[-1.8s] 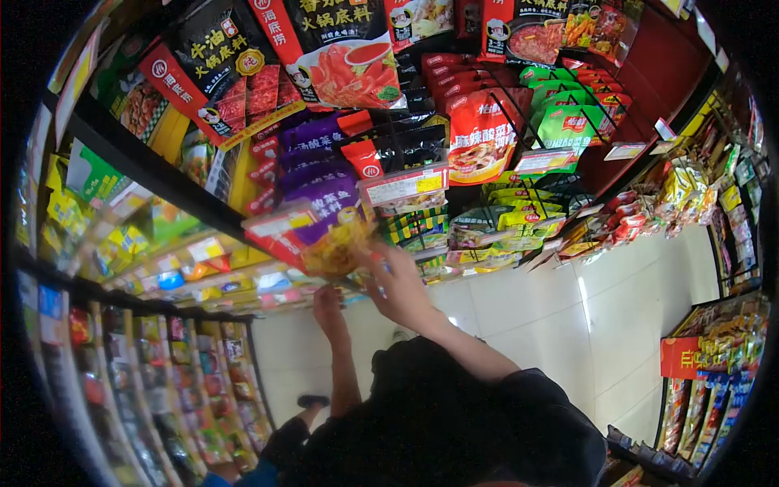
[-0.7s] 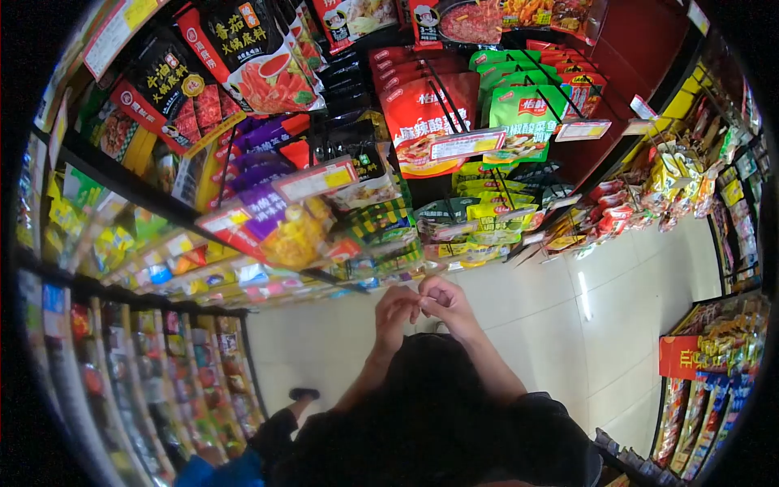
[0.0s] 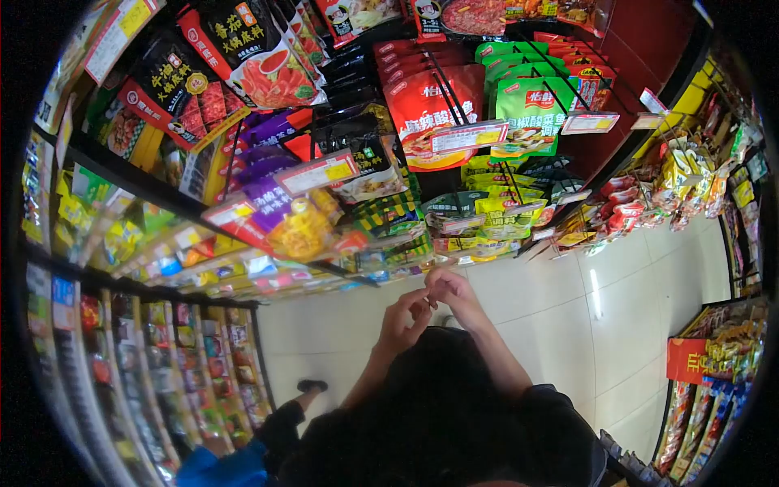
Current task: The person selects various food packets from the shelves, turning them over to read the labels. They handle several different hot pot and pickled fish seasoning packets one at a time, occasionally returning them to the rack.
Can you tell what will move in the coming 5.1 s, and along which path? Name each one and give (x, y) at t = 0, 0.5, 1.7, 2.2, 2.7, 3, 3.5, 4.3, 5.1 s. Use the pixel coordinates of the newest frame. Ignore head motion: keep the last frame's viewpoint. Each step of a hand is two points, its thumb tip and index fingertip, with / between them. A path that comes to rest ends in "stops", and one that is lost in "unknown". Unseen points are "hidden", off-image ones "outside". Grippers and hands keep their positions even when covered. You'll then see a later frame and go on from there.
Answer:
left hand: (427, 310)/(427, 290) (412, 304)/(420, 292) (399, 302)/(402, 291) (406, 304)/(413, 291) (413, 305)/(415, 289) (421, 308)/(426, 292) (429, 311)/(431, 286) (426, 300)/(427, 271) (415, 295)/(410, 260)
right hand: (432, 293)/(430, 289) (424, 293)/(419, 290) (407, 292)/(401, 291) (415, 295)/(408, 296) (418, 298)/(412, 287) (423, 303)/(420, 292) (430, 298)/(425, 287) (420, 282)/(435, 263) (425, 275)/(437, 261)

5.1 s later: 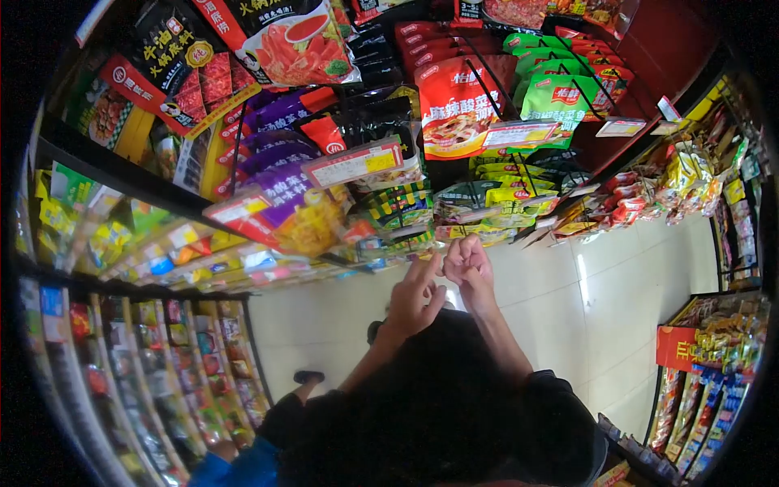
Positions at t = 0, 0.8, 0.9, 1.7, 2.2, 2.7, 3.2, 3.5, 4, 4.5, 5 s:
purple and red golden-soup fish seasoning packet: (290, 212) (290, 212) (290, 212) (292, 206) (315, 280) (381, 289) (471, 293) (647, 225) (699, 100) (688, 69) (659, 40)
left hand: (441, 291)/(438, 254) (383, 262)/(368, 237) (339, 254)/(317, 236) (283, 257)/(275, 245) (284, 316)/(284, 306) (356, 319)/(352, 300) (426, 309)/(431, 298) (532, 293)/(541, 262) (580, 284)/(588, 267) (565, 283)/(573, 268) (556, 269)/(563, 254)
right hand: (457, 271)/(468, 256) (452, 275)/(460, 261) (452, 274)/(461, 260) (437, 279)/(441, 268) (417, 289)/(413, 260) (371, 301)/(380, 251) (475, 295)/(495, 262) (672, 210)/(687, 174) unknown

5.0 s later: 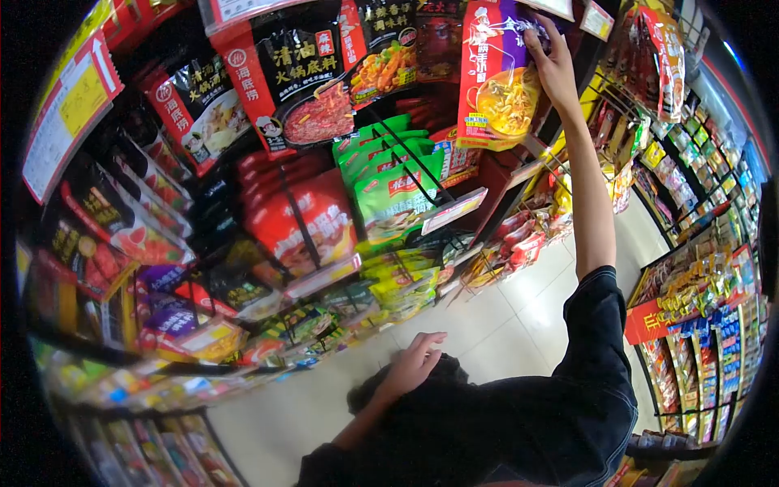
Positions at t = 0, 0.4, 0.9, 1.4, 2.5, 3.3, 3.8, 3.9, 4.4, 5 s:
purple and red golden-soup fish seasoning packet: (500, 73) (450, 53) stops
red spicy pickled fish seasoning packet: (306, 224) (306, 224) (306, 224) (306, 224) (306, 224) (306, 224) (332, 268) (334, 274) (344, 297) (341, 306)
left hand: (439, 353)/(444, 336) (416, 354)/(421, 343) (314, 335)/(318, 332) (353, 367)/(357, 369) (211, 360)/(187, 358) (286, 366)/(270, 355) (310, 338)/(298, 323) (325, 330)/(308, 307) (356, 338)/(346, 318) (353, 346)/(345, 331)
right hand: (526, 33)/(530, 15) (469, 16)/outside (503, 214)/(491, 205) (357, 276)/(353, 265) (414, 283)/(404, 267) (355, 260)/(346, 259) (379, 285)/(368, 283) (383, 292)/(372, 287) (395, 330)/(384, 328) (413, 324)/(420, 284)

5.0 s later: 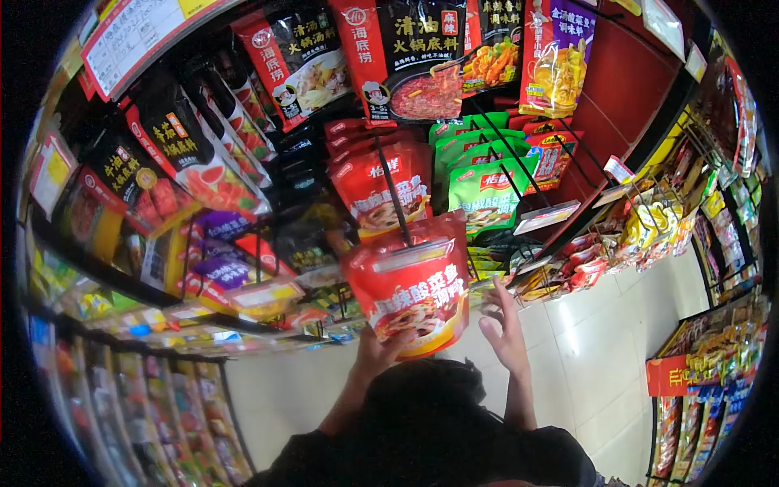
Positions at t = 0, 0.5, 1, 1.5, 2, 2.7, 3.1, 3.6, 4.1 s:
red spicy pickled fish seasoning packet: (411, 290) (409, 293) (412, 299) (410, 300) (415, 307) (479, 334) (601, 179) (590, 121) (585, 129)
left hand: (410, 332)/(405, 315) (408, 337)/(403, 313) (413, 347)/(410, 320) (416, 353)/(412, 325) (412, 353)/(409, 331) (474, 378)/(476, 341) (473, 382)/(488, 357) (471, 378)/(479, 353) (470, 373)/(478, 347)
right hand: (477, 322)/(492, 284) (432, 295)/(450, 251) (432, 289)/(447, 254) (434, 288)/(446, 256) (430, 310)/(443, 272) (494, 334)/(514, 285) (634, 136)/(651, 84) (616, 67)/(626, 28) (610, 75)/(629, 32)

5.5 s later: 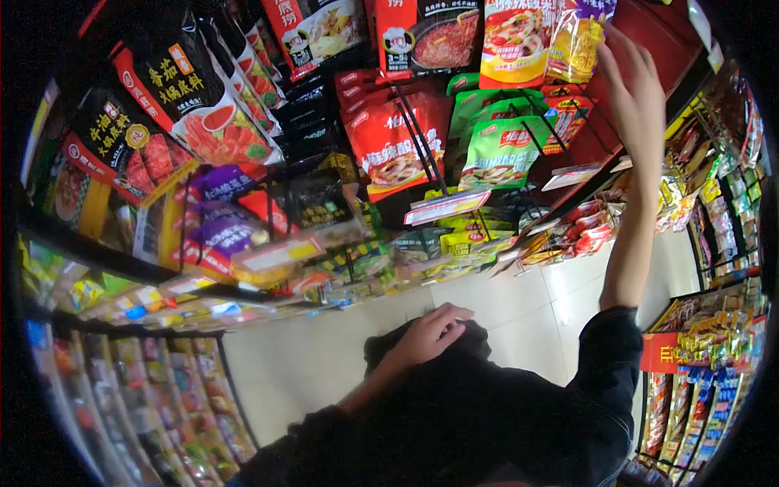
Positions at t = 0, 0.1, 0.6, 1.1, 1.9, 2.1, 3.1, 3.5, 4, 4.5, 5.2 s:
green pickled-pepper fish seasoning packet: (503, 153) (503, 153) (503, 153) (510, 177) (520, 243) (509, 254) (545, 155) (530, 98) (483, 45) (442, 21) (443, 25)
left hand: (462, 330)/(469, 314) (459, 323)/(466, 313) (460, 329)/(460, 328) (449, 323)/(452, 323) (506, 270)/(501, 247) (499, 270)/(495, 256) (537, 87)/outside outside outside outside (412, 305)/(421, 299)
right hand: (599, 52)/(607, 33) (624, 163)/(608, 146) (521, 191)/(513, 188) (524, 223)/(513, 210) (527, 287)/(529, 266) (518, 300)/(519, 281) (615, 70)/(629, 10) outside outside outside (568, 165)/(556, 157)

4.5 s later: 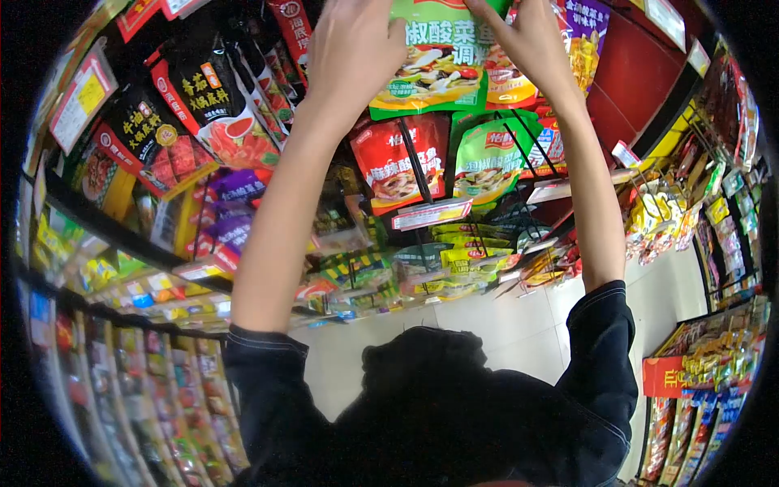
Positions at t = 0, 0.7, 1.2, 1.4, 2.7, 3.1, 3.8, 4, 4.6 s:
red Sanwu hot pot base packet: (548, 149) (548, 149) (562, 152) (568, 163) (551, 271) (505, 307) (384, 171) (354, 105) (332, 79)
left hand: (394, 7)/outside (407, 313)/(416, 309) (395, 320)/(402, 316) (402, 319)/(408, 315) (492, 302)/(495, 288) (480, 334)/(482, 315) (320, 219)/(239, 133) (284, 119)/(241, 32) (246, 75)/(215, 14)
right hand: outside (566, 185)/(555, 177) (564, 187)/(551, 178) (574, 200)/(564, 191) (552, 316)/(555, 304) (605, 365)/(613, 322) (418, 110)/(401, 52) (357, 33)/outside outside

